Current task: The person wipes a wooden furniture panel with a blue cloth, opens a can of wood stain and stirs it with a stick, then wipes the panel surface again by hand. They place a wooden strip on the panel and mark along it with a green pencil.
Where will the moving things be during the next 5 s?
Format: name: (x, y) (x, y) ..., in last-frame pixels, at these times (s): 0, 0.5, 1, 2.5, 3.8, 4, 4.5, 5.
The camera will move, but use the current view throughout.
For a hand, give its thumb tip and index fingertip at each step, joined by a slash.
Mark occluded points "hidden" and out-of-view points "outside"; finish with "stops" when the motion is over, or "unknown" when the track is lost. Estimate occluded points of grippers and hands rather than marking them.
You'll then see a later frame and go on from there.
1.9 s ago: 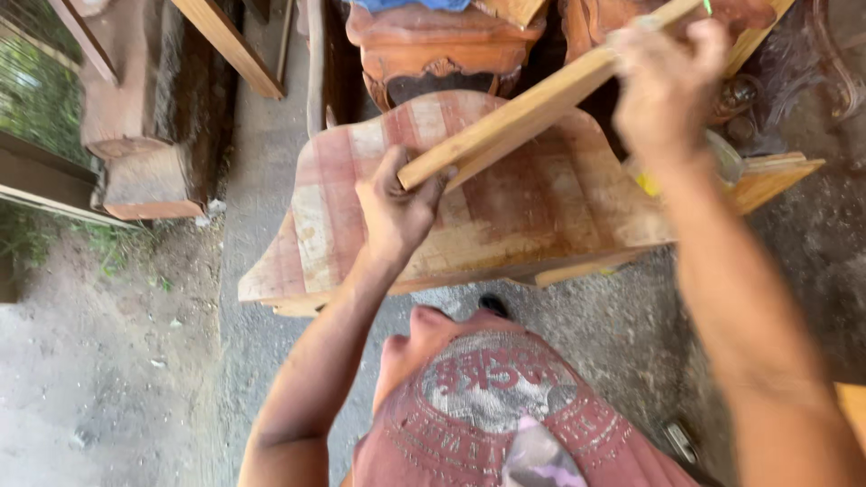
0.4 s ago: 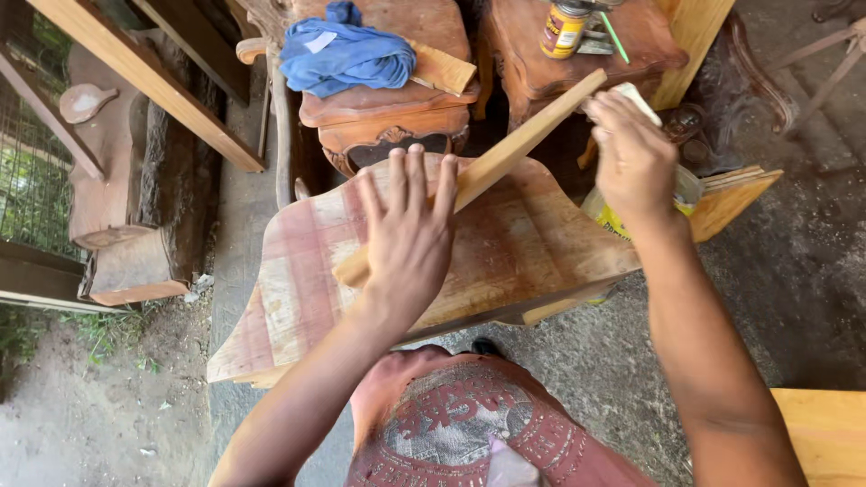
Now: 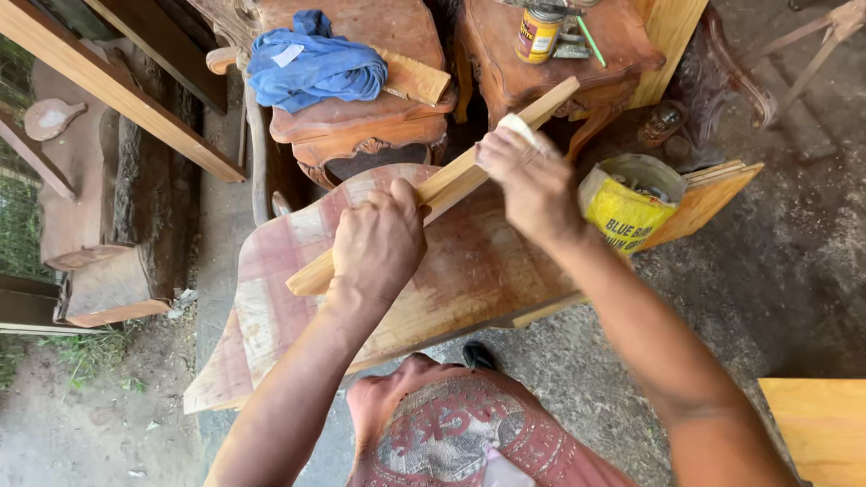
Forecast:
light wooden panel: (444, 187) (440, 188) (443, 187) (439, 177) (420, 181) (437, 186) (456, 226) (452, 224)
small piece of sandpaper: (517, 130) (543, 112) (562, 85) hidden (521, 244) stops
green pencil: (590, 41) (590, 41) (590, 41) (590, 41) (655, 123) (691, 153) (632, 213) (562, 258)
left hand: (415, 205)/(394, 213) (408, 205)/(394, 213) (410, 203)/(391, 210) (410, 199)/(375, 196) (342, 241)/(301, 221) (395, 223)/(366, 220) (416, 264)/(395, 262) (421, 261)/(401, 256)
right hand: (522, 139)/(509, 128) (528, 127)/(513, 126) (541, 122)/(522, 123) (619, 110)/(606, 101) (703, 125)/(696, 134) (718, 142)/(699, 162) (659, 215)/(636, 206) (538, 224)/(549, 213)

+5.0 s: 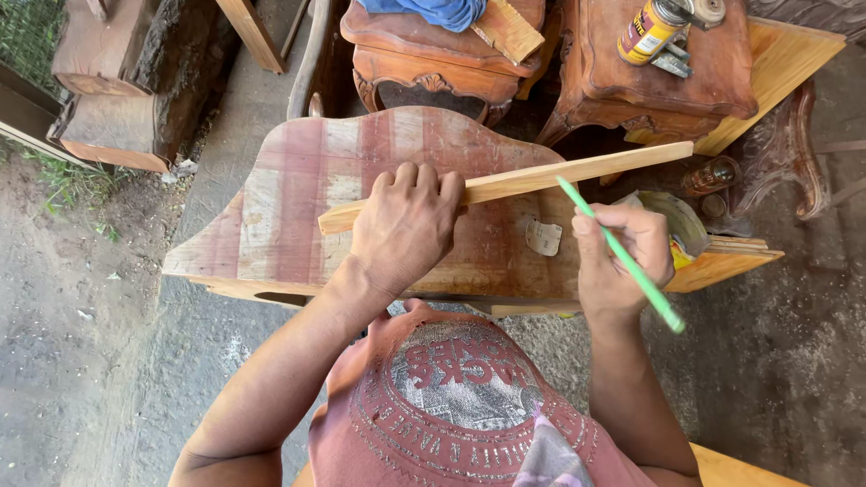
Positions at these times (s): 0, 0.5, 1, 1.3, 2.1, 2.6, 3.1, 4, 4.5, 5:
green pencil: (620, 253) (616, 240) (644, 226) (628, 220) (624, 215) stops
right hand: (592, 216)/(607, 210) (565, 199)/(577, 195) (559, 185)/(573, 181) (553, 183)/(567, 177) (552, 177)/(564, 172) (550, 179)/(562, 180) (554, 178)/(568, 175) (552, 177)/(565, 175) (551, 178)/(566, 175) (551, 184)/(563, 181)

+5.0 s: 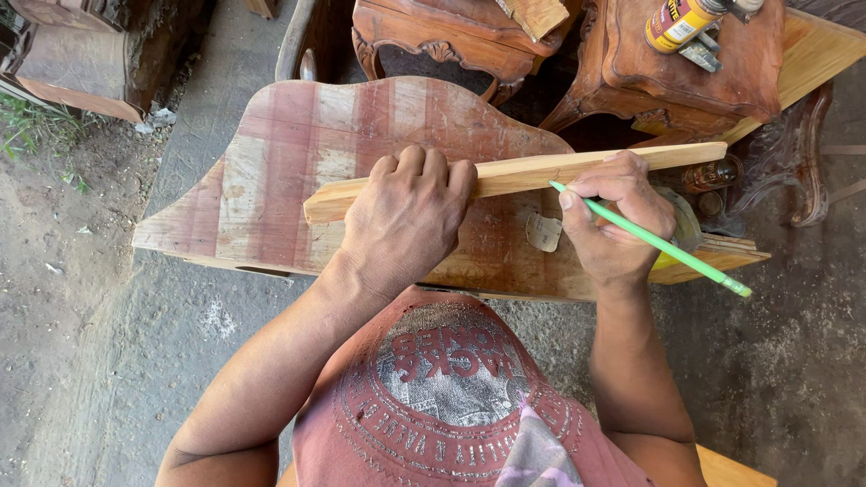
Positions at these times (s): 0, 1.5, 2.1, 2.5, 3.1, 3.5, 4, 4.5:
light wooden panel: (511, 176) (496, 158) (506, 218) (436, 235) (454, 250) (451, 245) (447, 240) (446, 236)
small piece of sandpaper: (543, 233) (543, 233) (611, 276) (659, 307) (444, 310) (526, 311) (505, 308) (485, 286)
green pencil: (649, 238) (747, 61) hidden hidden hidden hidden hidden hidden
left hand: (446, 205)/(441, 190) (428, 180)/(400, 169) (428, 261)/(430, 239) (366, 320)/(379, 279) (345, 293)/(327, 292) (351, 289)/(345, 305) stops
right hand: (571, 194)/(585, 194) (715, 65)/(716, 76) (505, 250)/(527, 221) (649, 311)/(652, 295) (416, 331)/(416, 311) (489, 317)/(487, 294) (479, 308)/(472, 285) (468, 283)/(462, 260)

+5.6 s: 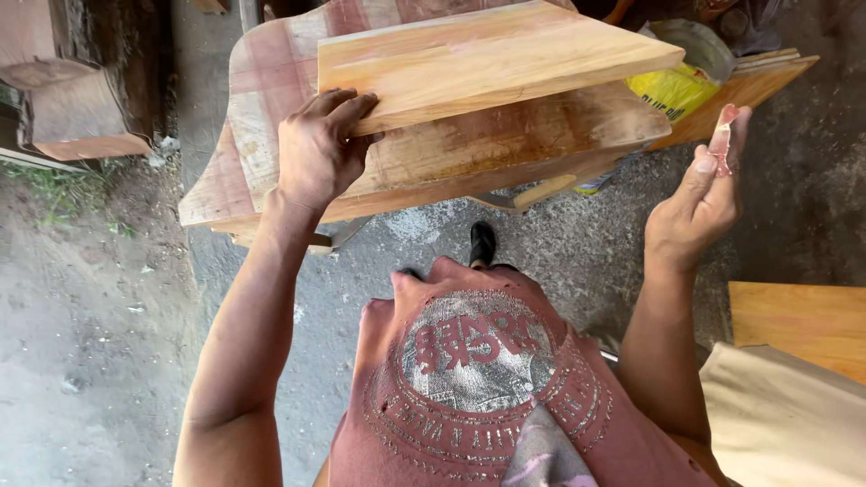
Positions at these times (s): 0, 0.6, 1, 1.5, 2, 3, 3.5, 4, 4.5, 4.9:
light wooden panel: (494, 65) (485, 79) (457, 112) (432, 93) outside outside outside outside stops
small piece of sandpaper: (724, 139) (667, 128) (545, 151) (542, 141) (526, 102) stops
left hand: (375, 133)/(372, 95) (385, 155)/(375, 122) (427, 234)/(412, 193) (388, 173)/(378, 169) outside outside outside (410, 21)/outside (425, 38)/outside (422, 31)/outside
right hand: (704, 156)/(720, 117) (660, 145)/(667, 105) (552, 161)/(548, 137) (548, 155)/(546, 140) (514, 124)/(519, 110) outside outside outside outside outside

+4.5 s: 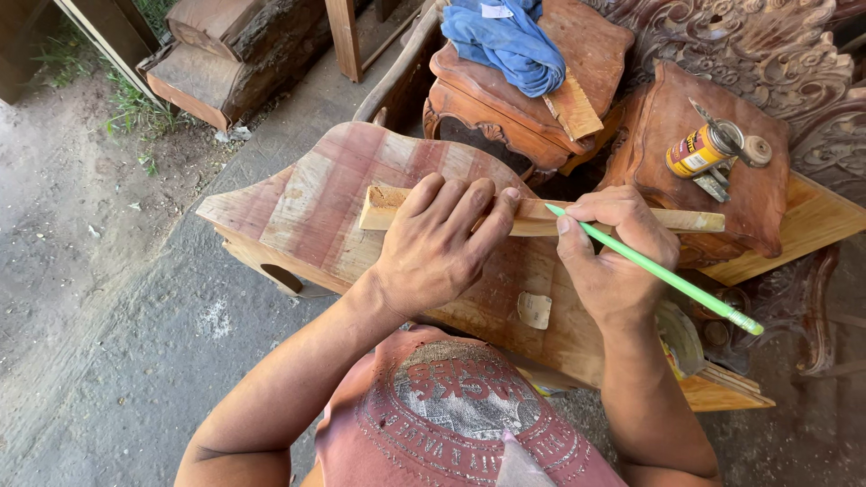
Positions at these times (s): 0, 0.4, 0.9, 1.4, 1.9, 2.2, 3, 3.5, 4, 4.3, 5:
left hand: (479, 246)/(511, 188) (479, 241)/(513, 186) (480, 238)/(512, 184) (483, 238)/(514, 185) (489, 232)/(513, 186) (489, 234)/(513, 185) (485, 237)/(513, 181) (490, 228)/(513, 180) (491, 227)/(513, 182) stops

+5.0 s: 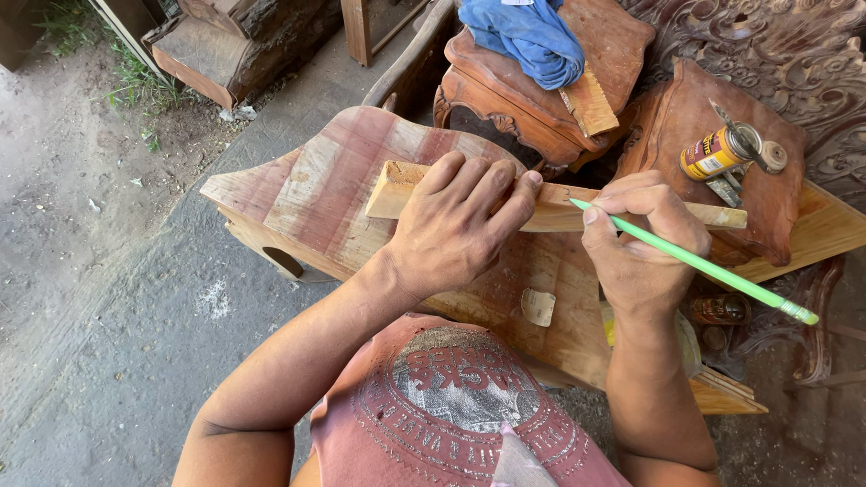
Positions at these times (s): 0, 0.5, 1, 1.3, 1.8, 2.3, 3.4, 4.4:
light wooden panel: (555, 208) (554, 205) (555, 207) (558, 206) (553, 207) (558, 207) (505, 156) (395, 252)
small piece of sandpaper: (537, 307) (537, 307) (537, 307) (537, 307) (537, 307) (537, 307) (537, 307) (572, 295)
green pencil: (691, 260) (685, 256) (683, 252) (687, 251) (689, 258) (728, 271) (760, 234) hidden
left hand: (507, 216)/(534, 172) (511, 213)/(536, 170) (513, 214)/(535, 170) (515, 214)/(537, 169) (513, 215)/(535, 170) (497, 218)/(532, 169) (469, 126)/(431, 118) (292, 219)/(269, 248)
right hand: (591, 205)/(605, 211) (589, 203)/(604, 207) (587, 199)/(603, 203) (591, 198)/(608, 201) (590, 205)/(606, 209) (649, 218)/(667, 214) (744, 235)/(740, 241) (560, 305)/(560, 302)

